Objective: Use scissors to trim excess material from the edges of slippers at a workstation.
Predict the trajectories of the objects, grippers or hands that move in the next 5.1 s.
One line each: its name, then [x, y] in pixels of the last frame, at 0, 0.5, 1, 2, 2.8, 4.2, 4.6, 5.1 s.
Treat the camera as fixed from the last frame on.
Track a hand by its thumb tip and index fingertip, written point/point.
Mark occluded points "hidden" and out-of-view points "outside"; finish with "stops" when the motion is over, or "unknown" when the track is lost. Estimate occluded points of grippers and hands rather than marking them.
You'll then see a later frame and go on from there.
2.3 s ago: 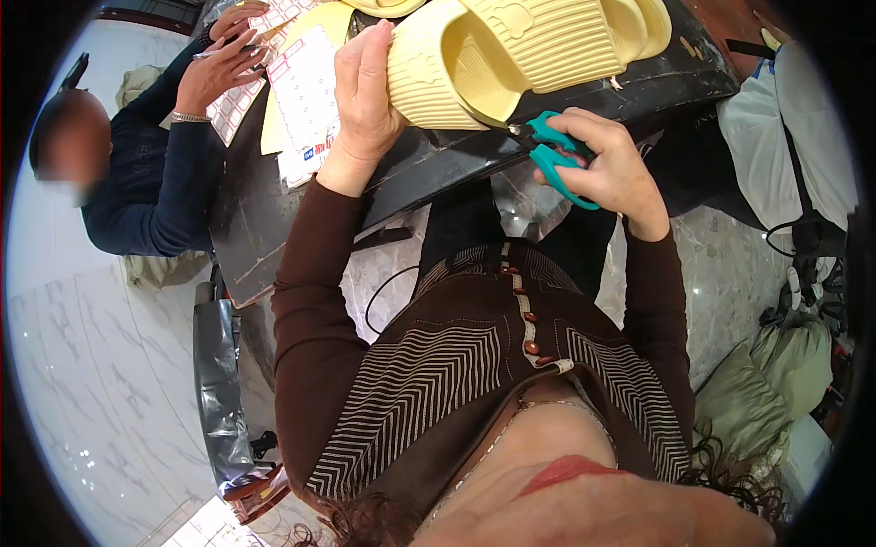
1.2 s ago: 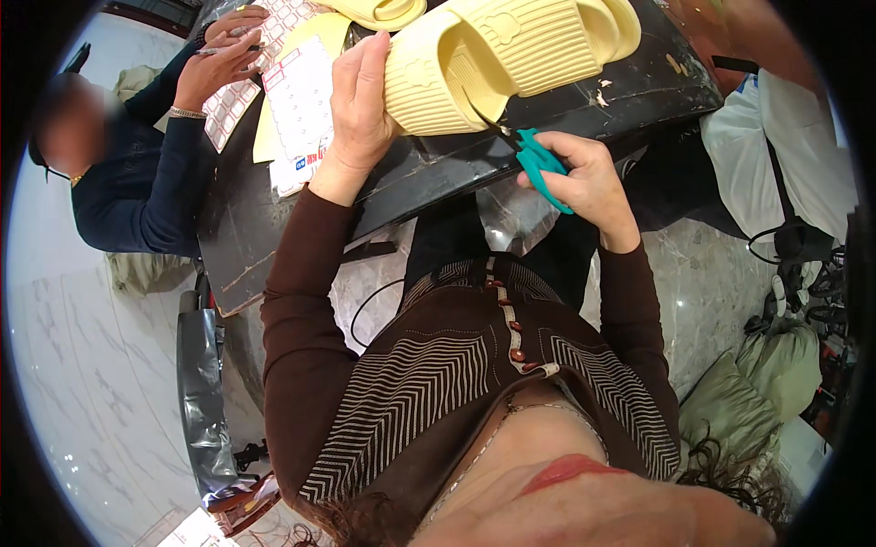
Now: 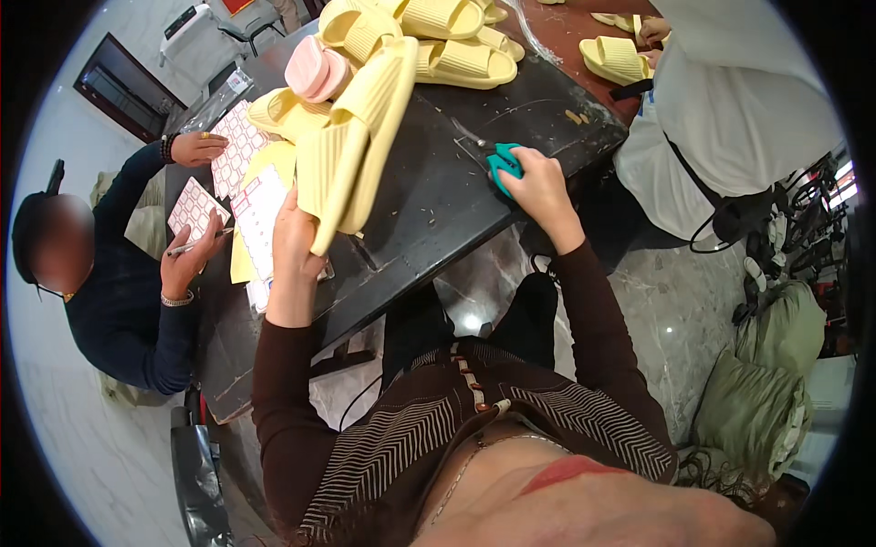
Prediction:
teal-handled scissors: [495, 156] [456, 155] [475, 158] [450, 156] [488, 199] [465, 208] [467, 207] [530, 162]
pair of yellow slippers: [356, 137] [399, 71] outside hidden hidden hidden hidden hidden
pair of yellow slippers: hidden hidden [450, 11] outside [355, 127] hidden [387, 152] [379, 156]
left hand: [314, 185]/[320, 165] [353, 110]/[373, 97] [533, 32]/[532, 22] outside [343, 158]/[333, 127] unknown
right hand: [497, 169]/[505, 154] [462, 168]/[468, 151] [466, 168]/[473, 149] [458, 171]/[465, 153] [483, 230]/[483, 196] [465, 236]/[472, 198] [467, 234]/[474, 200] [507, 190]/[510, 172]

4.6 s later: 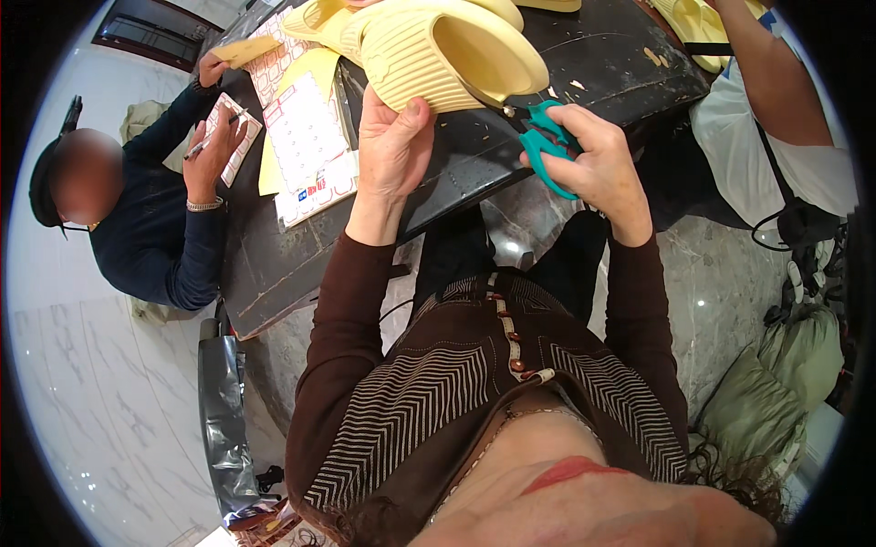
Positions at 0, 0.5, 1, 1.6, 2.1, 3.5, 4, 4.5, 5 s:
teal-handled scissors: [534, 127] [609, 93] [531, 64] [529, 61] [538, 62] [540, 65] [557, 54] [544, 43] [554, 51]
pair of yellow slippers: [445, 55] [435, 58] [393, 62] hidden hidden hidden hidden hidden hidden
pair of pink slippers: outside outside outside outside outside [359, 75] [378, 78] [385, 84] [406, 91]
left hand: [417, 101]/[396, 50] [426, 95]/[415, 62] [353, 83]/[351, 59] unknown
right hand: [530, 157]/[542, 120] [579, 117]/[584, 98] [536, 80]/[548, 59] [535, 79]/[546, 61] [541, 77]/[552, 59] [544, 81]/[556, 60] [556, 68]/[565, 49] [542, 64]/[541, 42] [558, 75]/[572, 42]

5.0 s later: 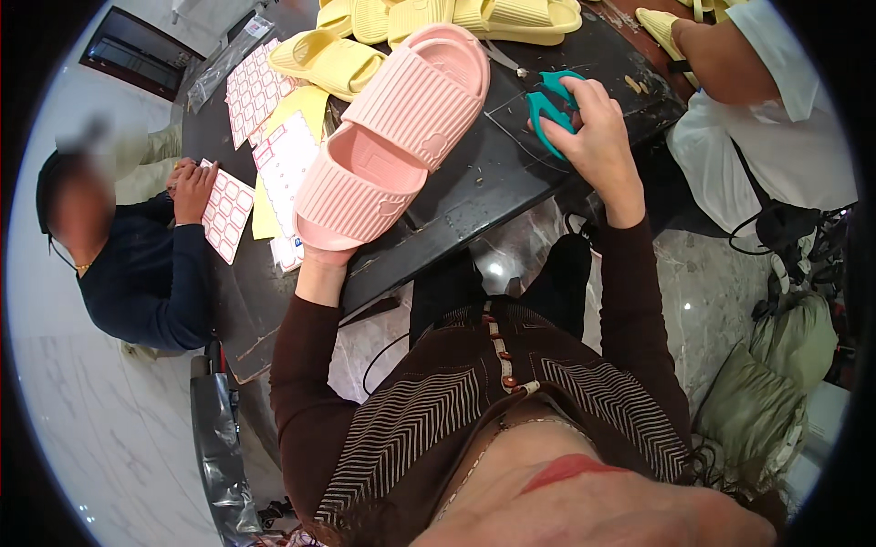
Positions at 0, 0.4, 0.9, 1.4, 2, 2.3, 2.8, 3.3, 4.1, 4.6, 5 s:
teal-handled scissors: [539, 93] [545, 95] [504, 132] [490, 128] [476, 119] [468, 116] [464, 113] [460, 111] [454, 108] [480, 97] [494, 118]
pair of pink slippers: [393, 137] [393, 138] [383, 138] [384, 147] [388, 152] [385, 151] [384, 150] [381, 152] [376, 148] [372, 146] [359, 144]
left hand: [310, 178]/[338, 151] [308, 175]/[342, 148] [306, 166]/[365, 141] [321, 176]/[369, 149] [330, 190]/[373, 153] [332, 188]/[375, 153] [321, 189]/[375, 149] [305, 187]/[374, 150] unknown
right hand: [543, 118]/[557, 83] [541, 122]/[558, 87] [515, 158]/[525, 118] [504, 156]/[513, 115] [500, 150]/[504, 112] [501, 128]/[506, 119] [500, 130]/[508, 128] [494, 125]/[507, 121] [493, 119]/[501, 114] [496, 123]/[505, 89] [497, 139]/[508, 109]

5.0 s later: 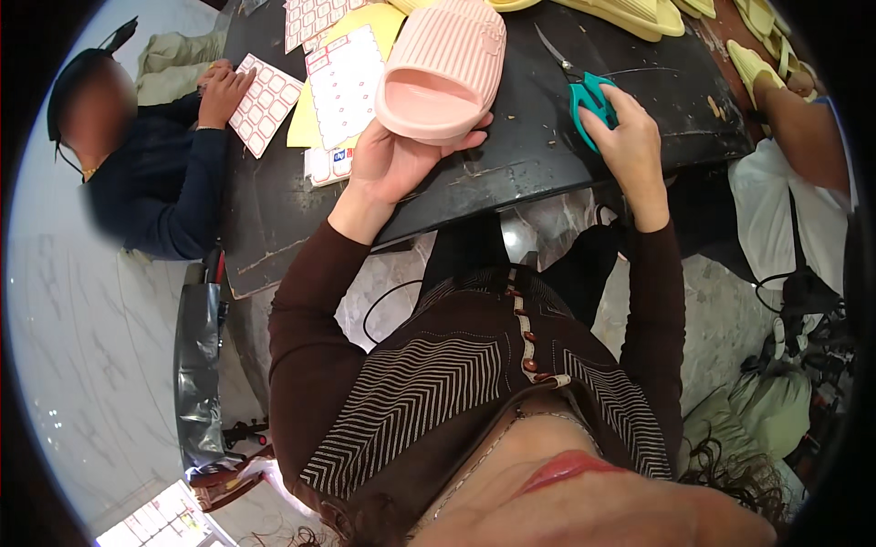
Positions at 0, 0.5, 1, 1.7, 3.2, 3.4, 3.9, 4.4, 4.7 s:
teal-handled scissors: [583, 88] [577, 87] [569, 84] [580, 89] [584, 89] [591, 87] [586, 106] [568, 131] [571, 172]
pair of pink slippers: [442, 66] [435, 58] outside [739, 84] stops
pair of yellow slippers: outside outside outside outside [441, 43] [442, 51] [448, 85] [450, 106] [453, 103]
left hand: [388, 83]/[440, 64] [366, 82]/[431, 62] outside outside [407, 42]/[401, 8] [401, 43]/[393, 3] [406, 46]/[371, 15] [388, 35]/[356, 17] [353, 23]/[376, 13]
right hand: [581, 109]/[599, 84] [575, 105]/[596, 90] [571, 108]/[590, 96] [577, 104]/[598, 96] [582, 106]/[601, 88] [589, 101]/[606, 82] [585, 134]/[601, 98] [561, 158]/[580, 121] [567, 191]/[586, 158]

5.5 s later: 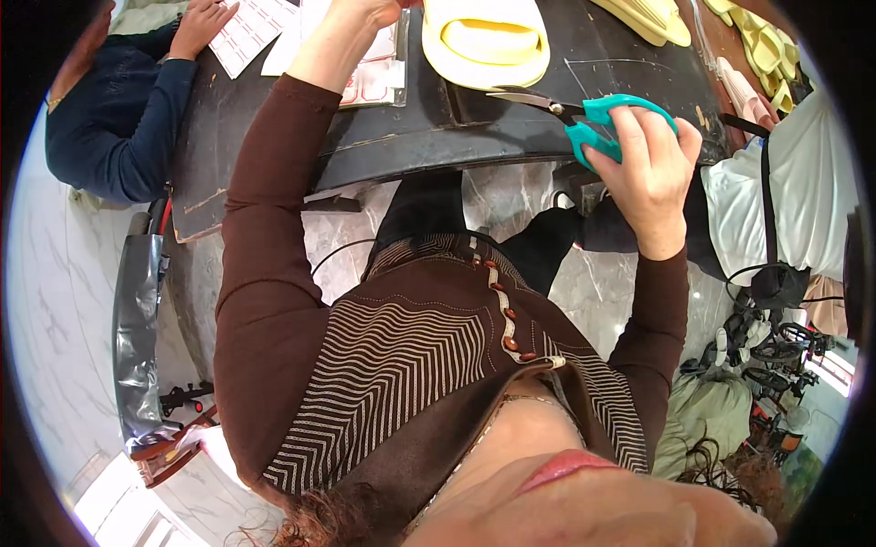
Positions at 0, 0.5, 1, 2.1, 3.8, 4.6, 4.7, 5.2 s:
teal-handled scissors: [578, 119] [575, 117] [572, 114] [561, 116] [557, 63] [507, 51] [513, 52] [487, 47]
pair of yellow slippers: [485, 37] [483, 37] [481, 37] [484, 38] outside outside outside outside

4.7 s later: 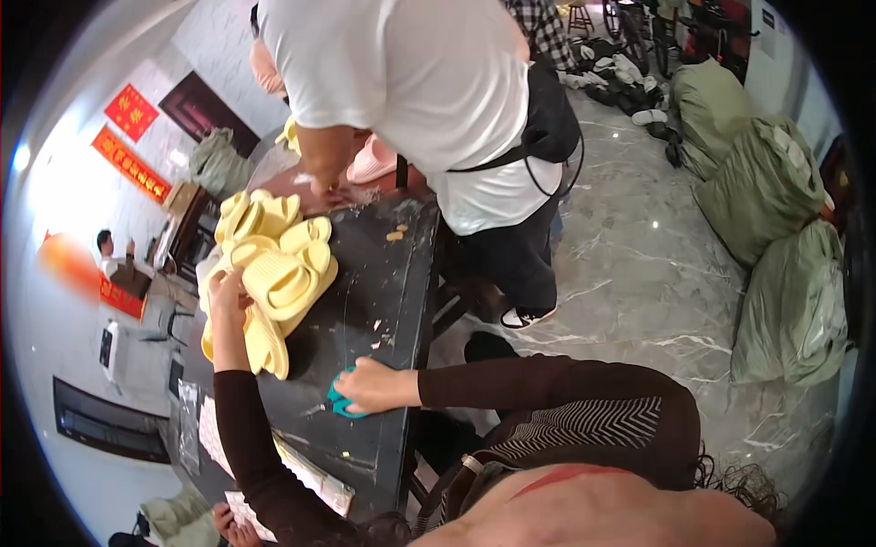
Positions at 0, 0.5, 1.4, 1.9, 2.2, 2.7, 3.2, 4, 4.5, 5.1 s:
teal-handled scissors: [337, 398] [328, 419] [347, 397] [345, 400] [347, 400] [352, 400] [351, 374] [351, 408] [319, 401] [313, 411]
pair of yellow slippers: [271, 278] [259, 205] [302, 246] [302, 246] hidden hidden hidden hidden hidden hidden
pair of yellow slippers: [260, 342] [260, 342] [253, 334] [261, 345] [237, 395] [221, 460] [257, 482] [282, 463] [279, 471] [282, 476]
left hand: [239, 269]/[228, 268] [228, 213]/[222, 213] [251, 325]/[256, 337] [251, 336]/[248, 336] [235, 379]/[224, 380] [230, 441]/[214, 443] [230, 442]/[213, 436] [243, 429]/[235, 427] [243, 425]/[240, 428] [247, 422]/[245, 426]
right hand: [350, 407]/[351, 393] [351, 409]/[351, 394] [360, 402]/[352, 387] [358, 404]/[349, 389] [358, 403]/[351, 389] [363, 403]/[353, 388] [362, 385]/[349, 373] [367, 420]/[348, 400] [340, 396]/[312, 387] [335, 400]/[301, 399]

